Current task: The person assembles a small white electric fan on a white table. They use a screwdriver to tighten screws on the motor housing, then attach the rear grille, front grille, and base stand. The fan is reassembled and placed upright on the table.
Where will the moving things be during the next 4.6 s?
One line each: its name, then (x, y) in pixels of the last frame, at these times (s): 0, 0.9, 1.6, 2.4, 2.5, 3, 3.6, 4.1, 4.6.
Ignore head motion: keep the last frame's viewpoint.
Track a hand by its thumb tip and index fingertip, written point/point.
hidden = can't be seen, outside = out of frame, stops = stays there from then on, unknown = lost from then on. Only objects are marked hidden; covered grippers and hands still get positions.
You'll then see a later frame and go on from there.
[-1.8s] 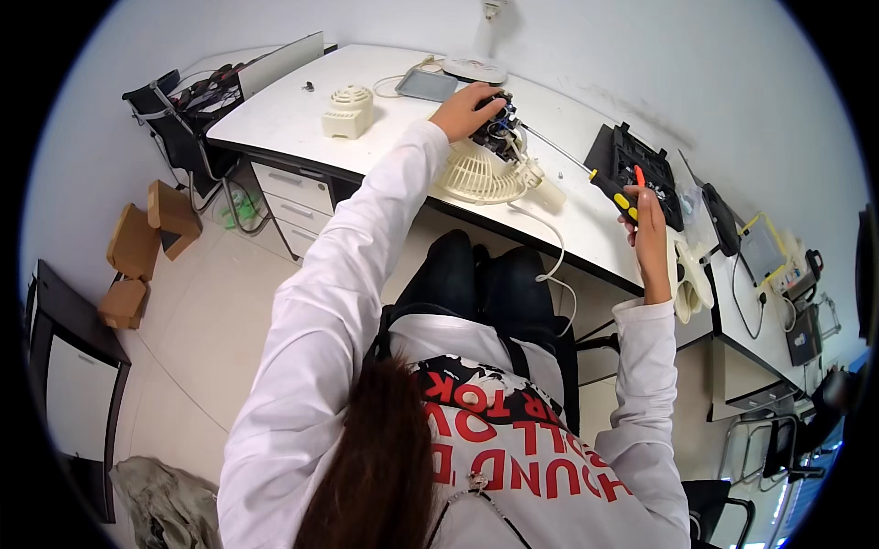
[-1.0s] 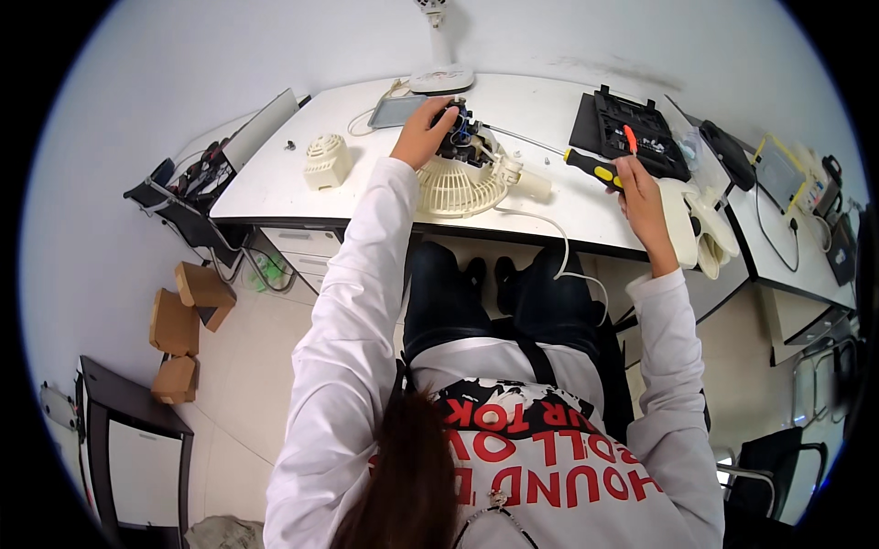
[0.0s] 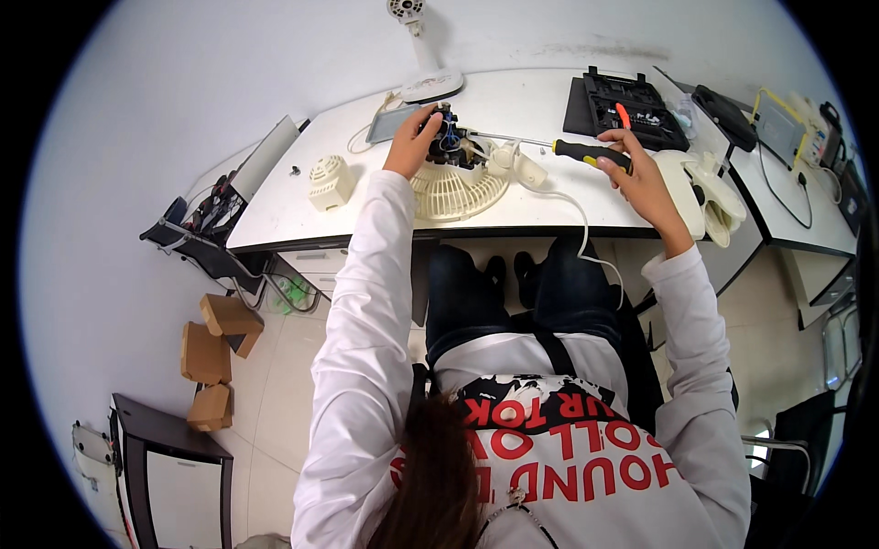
black and yellow screwdriver: (559, 147) (557, 151) (556, 157) (558, 153) (558, 153) (558, 150) (558, 154) (561, 156) (562, 168)
right hand: (598, 161)/(601, 141) (606, 146)/(598, 152) (593, 153)/(592, 159) (605, 149)/(604, 144) (605, 151)/(601, 149) (594, 160)/(605, 147) (593, 165)/(602, 149) (603, 163)/(600, 163) (611, 167)/(600, 186)

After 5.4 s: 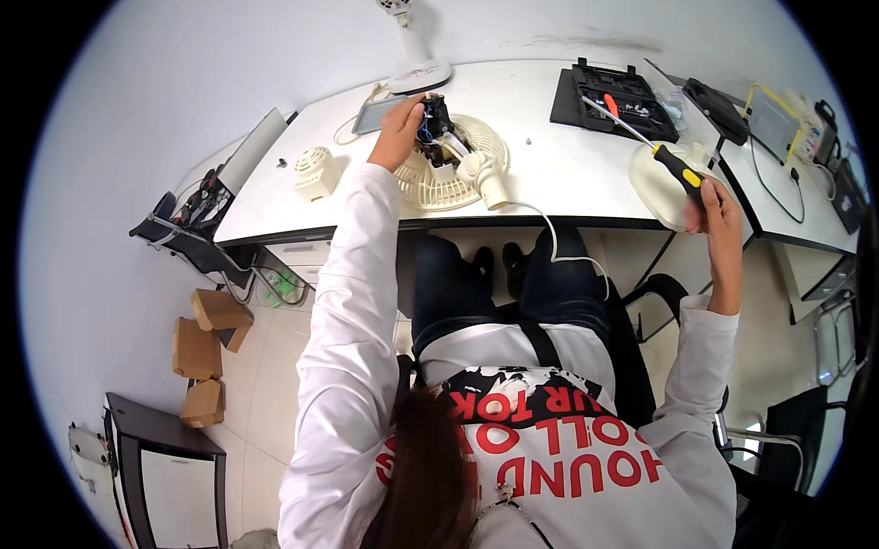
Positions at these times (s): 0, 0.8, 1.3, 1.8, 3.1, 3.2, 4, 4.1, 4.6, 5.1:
black and yellow screwdriver: (659, 152) (585, 171) (568, 176) (563, 173) (574, 148) (573, 147) (511, 123) stops
cream fan head with grille and exposed motor: (449, 159) (429, 158) (428, 159) (426, 160) (425, 158) (424, 158) (430, 159) stops
left hand: (420, 105)/(425, 93) (393, 111)/(396, 105) (399, 114)/(402, 97) (386, 167)/(370, 151) (433, 146)/(417, 126) (437, 144)/(421, 123) (410, 136)/(404, 122) (410, 135)/(404, 122) (415, 117)/(409, 107) (424, 110)/(419, 99)
right hand: (705, 179)/(690, 176) (611, 187)/(617, 183) (601, 191)/(602, 184) (594, 189)/(597, 180) (616, 163)/(608, 157) (616, 163)/(608, 157) (559, 134)/(554, 130) stops

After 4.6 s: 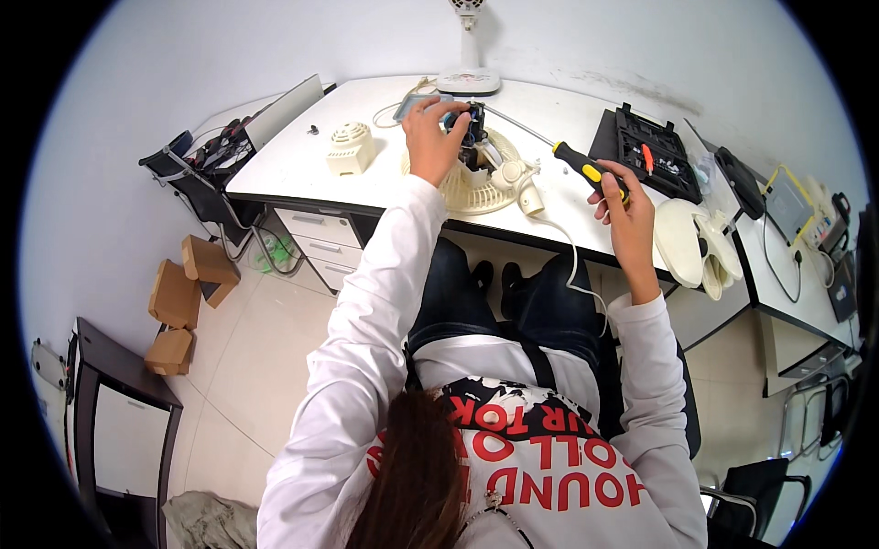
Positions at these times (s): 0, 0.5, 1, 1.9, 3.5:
black and yellow screwdriver: (560, 150) (560, 150) (579, 144) (586, 151) (601, 42)
left hand: (468, 120)/(464, 109) (477, 115)/(474, 103) (475, 113)/(473, 102) (476, 111)/(477, 100) (484, 124)/(485, 120)
right hand: (605, 173)/(598, 166) (606, 174)/(598, 167) (625, 172)/(615, 163) (632, 180)/(621, 169) outside

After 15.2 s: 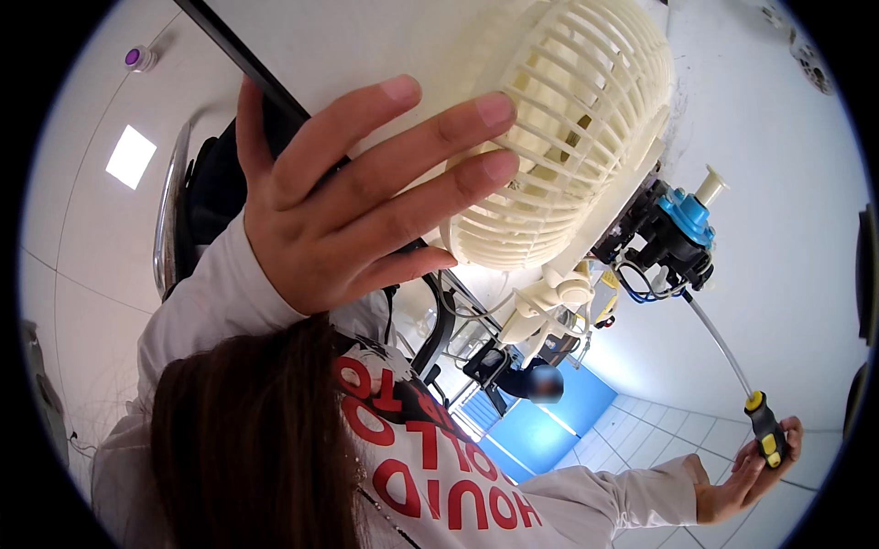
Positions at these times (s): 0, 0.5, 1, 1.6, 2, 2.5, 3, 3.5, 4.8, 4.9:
black and yellow screwdriver: (751, 395) (755, 396) (749, 391) (747, 382) (758, 375) (744, 376) (730, 383) (725, 342) (737, 404) (737, 404)
cream fan head with grille and exposed motor: (581, 154) (580, 159) (580, 162) (581, 168) (580, 166) (583, 167) (574, 174) (550, 147) (547, 130) (547, 129)
left hand: (448, 256)/(471, 159) (449, 249)/(473, 151) (446, 246)/(473, 162) (421, 222)/(469, 167) (417, 220)/(467, 178) (418, 224)/(469, 177) (396, 216)/(447, 171) (392, 196)/(421, 131) (399, 173)/(433, 99) (399, 172)/(432, 98)
right hand: (771, 457)/(793, 420) (786, 460)/(790, 425) (767, 448)/(793, 410) (782, 439)/(784, 411) (782, 441)/(801, 405) (793, 419)/(776, 402) (762, 439)/(782, 405) (788, 419)/(810, 381) (762, 444)/(797, 402) (758, 441)/(793, 402)

